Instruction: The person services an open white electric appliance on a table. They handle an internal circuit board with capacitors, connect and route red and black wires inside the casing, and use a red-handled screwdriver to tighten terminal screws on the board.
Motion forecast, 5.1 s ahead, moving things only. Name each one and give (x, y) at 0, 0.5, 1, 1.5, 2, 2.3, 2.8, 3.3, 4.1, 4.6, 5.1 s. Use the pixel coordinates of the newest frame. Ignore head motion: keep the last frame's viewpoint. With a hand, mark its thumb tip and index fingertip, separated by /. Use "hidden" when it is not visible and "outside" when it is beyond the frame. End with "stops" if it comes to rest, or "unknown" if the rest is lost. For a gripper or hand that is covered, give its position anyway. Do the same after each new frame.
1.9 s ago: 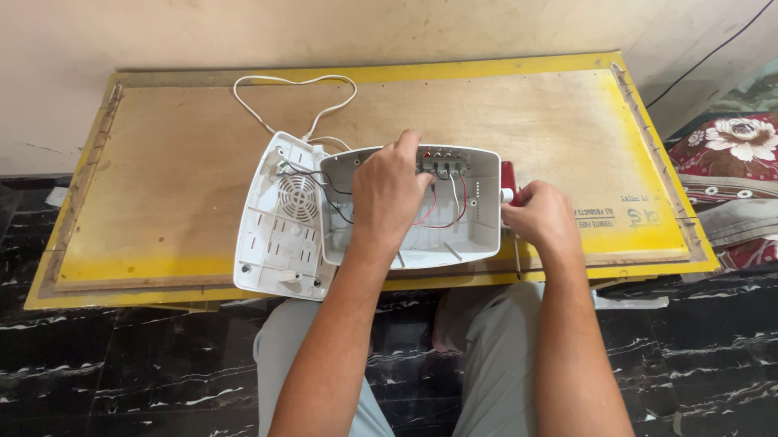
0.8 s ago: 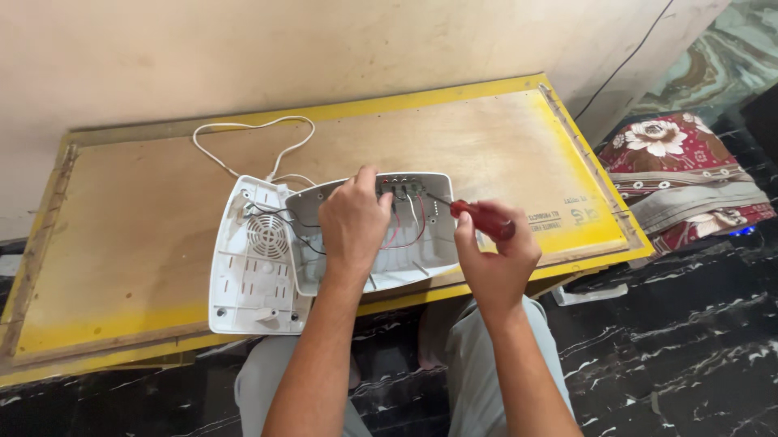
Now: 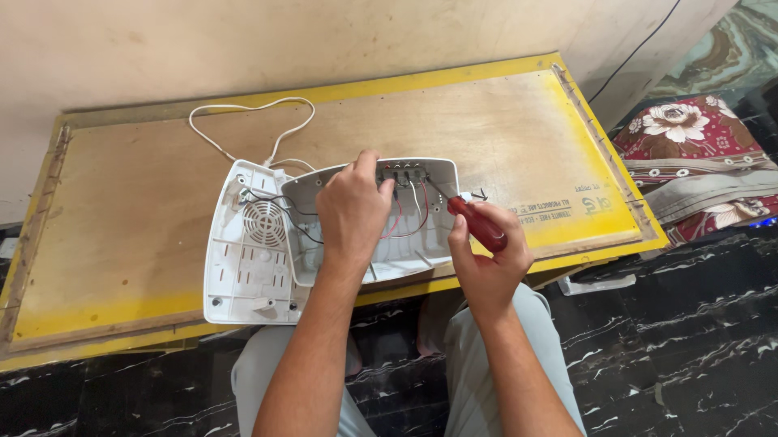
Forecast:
red-handled screwdriver: (459, 208) (455, 209) (446, 206) (448, 212) (443, 207) (446, 210) (442, 208) (446, 206) stops
right hand: (460, 219)/(478, 206) (452, 220)/(468, 206) (438, 233)/(457, 203) (437, 223)/(459, 204) (440, 228)/(457, 202) (439, 225)/(458, 209) (441, 237)/(447, 204) (440, 225)/(470, 206) (455, 225)/(473, 196) (441, 226)/(459, 206) (447, 226)/(461, 204)

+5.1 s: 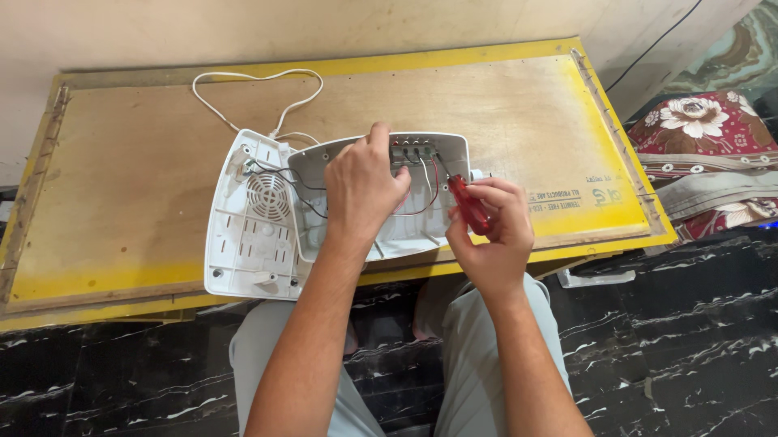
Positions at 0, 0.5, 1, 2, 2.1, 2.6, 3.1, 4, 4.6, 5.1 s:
red-handled screwdriver: (458, 187) (453, 188) (451, 190) (459, 190) (462, 188) (459, 191) (460, 198) (456, 197) (457, 192) (475, 191)
left hand: (400, 165)/(383, 136) (416, 170)/(383, 142) (411, 161)/(383, 141) (412, 162)/(382, 139) (411, 161)/(382, 138) (409, 162)/(382, 139) (411, 160)/(382, 138) (409, 161)/(383, 137) (410, 160)/(386, 137) (405, 164)/(383, 139)
right hand: (455, 209)/(471, 187) (452, 216)/(465, 189) (446, 211)/(460, 192) (456, 205)/(471, 191) (458, 200)/(478, 192) (461, 206)/(478, 192) (458, 212)/(488, 198) (464, 212)/(470, 200) (466, 200)/(468, 189) (478, 198)/(487, 193)

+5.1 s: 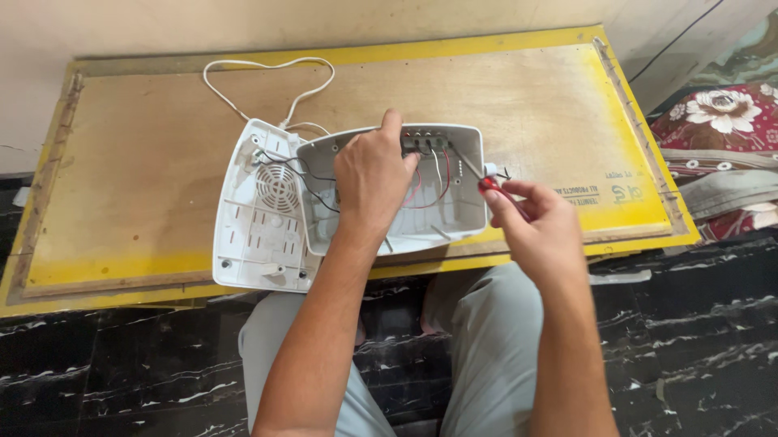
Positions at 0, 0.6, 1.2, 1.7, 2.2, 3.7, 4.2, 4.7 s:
red-handled screwdriver: (489, 186) (504, 164) (454, 182) (421, 195) (417, 194) (422, 193) (419, 194) (415, 198)
small dark screw: hidden hidden hidden (367, 125) (366, 127) (396, 114) (391, 119) (390, 128)
left hand: (417, 156)/(395, 131) (379, 126)/(362, 108) (387, 148)/(403, 114) (355, 111)/(353, 88) (362, 110)/(359, 78) (388, 107)/(392, 109) (392, 126)/(389, 116) (396, 134)/(384, 123)
right hand: (492, 193)/(501, 188) (507, 180)/(505, 172) (446, 198)/(459, 188) (426, 210)/(432, 186) (421, 210)/(430, 184) (429, 208)/(424, 194) (427, 206)/(421, 197) (424, 208)/(415, 203)

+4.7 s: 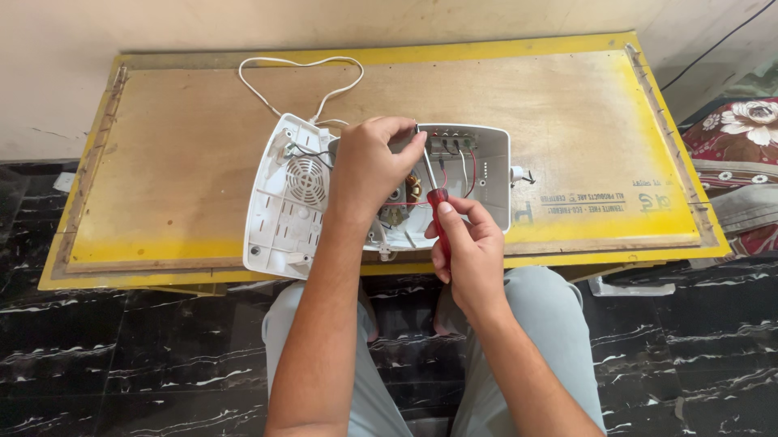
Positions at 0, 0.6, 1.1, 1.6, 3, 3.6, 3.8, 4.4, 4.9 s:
red-handled screwdriver: (438, 197) (434, 211) (432, 212) (431, 206) stops
left hand: (422, 133)/(411, 122) (424, 147)/(418, 133) (420, 158)/(420, 157) (413, 159)/(419, 151) (407, 170)/(420, 136) (409, 173)/(421, 136) (408, 172)/(421, 138) (408, 169)/(421, 136) (410, 164)/(422, 135)
right hand: (446, 207)/(438, 202) (440, 221)/(434, 217) (434, 227)/(427, 216) (436, 217)/(425, 212) (450, 211)/(431, 214) (452, 209)/(432, 212) (449, 209)/(426, 213) (448, 208)/(427, 215) (452, 206)/(420, 217)

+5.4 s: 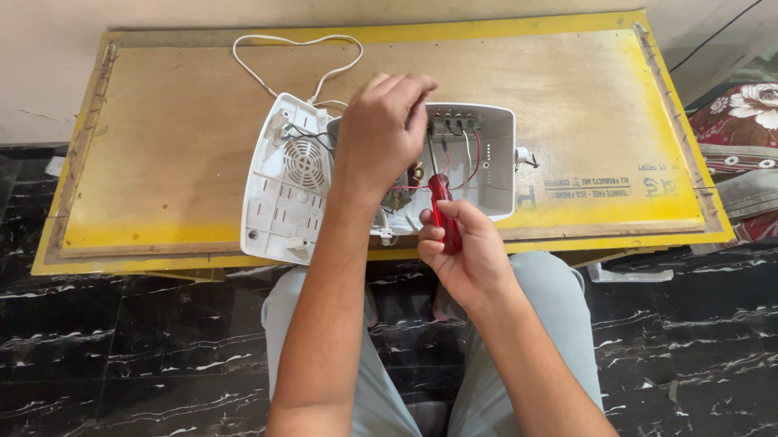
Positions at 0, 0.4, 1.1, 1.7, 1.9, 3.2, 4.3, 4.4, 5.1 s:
red-handled screwdriver: (439, 187) (436, 186) (437, 184) (440, 186) (439, 185) (438, 185) (440, 184) (441, 184) (457, 174)
left hand: (423, 110)/(429, 91) (420, 123)/(415, 104) (404, 112)/(410, 105) (405, 111)/(413, 105) (404, 111)/(414, 105) (407, 112)/(415, 107) (407, 112)/(416, 107) (408, 112)/(416, 106) (408, 122)/(414, 97)
right hand: (443, 203)/(438, 207) (451, 198)/(422, 199) (453, 198)/(429, 200) (449, 199)/(436, 207) (453, 195)/(428, 201) (454, 191)/(425, 196) (457, 190)/(426, 195) (459, 189)/(427, 194) (458, 198)/(478, 179)

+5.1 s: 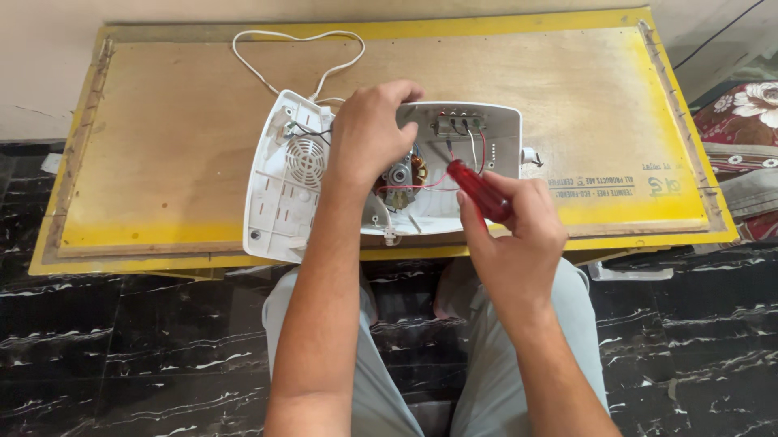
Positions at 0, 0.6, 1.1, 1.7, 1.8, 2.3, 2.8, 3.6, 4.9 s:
red-handled screwdriver: (462, 174) (455, 170) (453, 169) (447, 169) (444, 169) (446, 172) (444, 173) (443, 177) (439, 178)
right hand: (463, 198)/(484, 178) (454, 192)/(473, 172) (451, 194)/(471, 173) (440, 208)/(455, 174) (443, 207)/(451, 175) (433, 206)/(455, 175) (436, 203)/(460, 187) (432, 202)/(456, 186) (433, 206)/(435, 182)

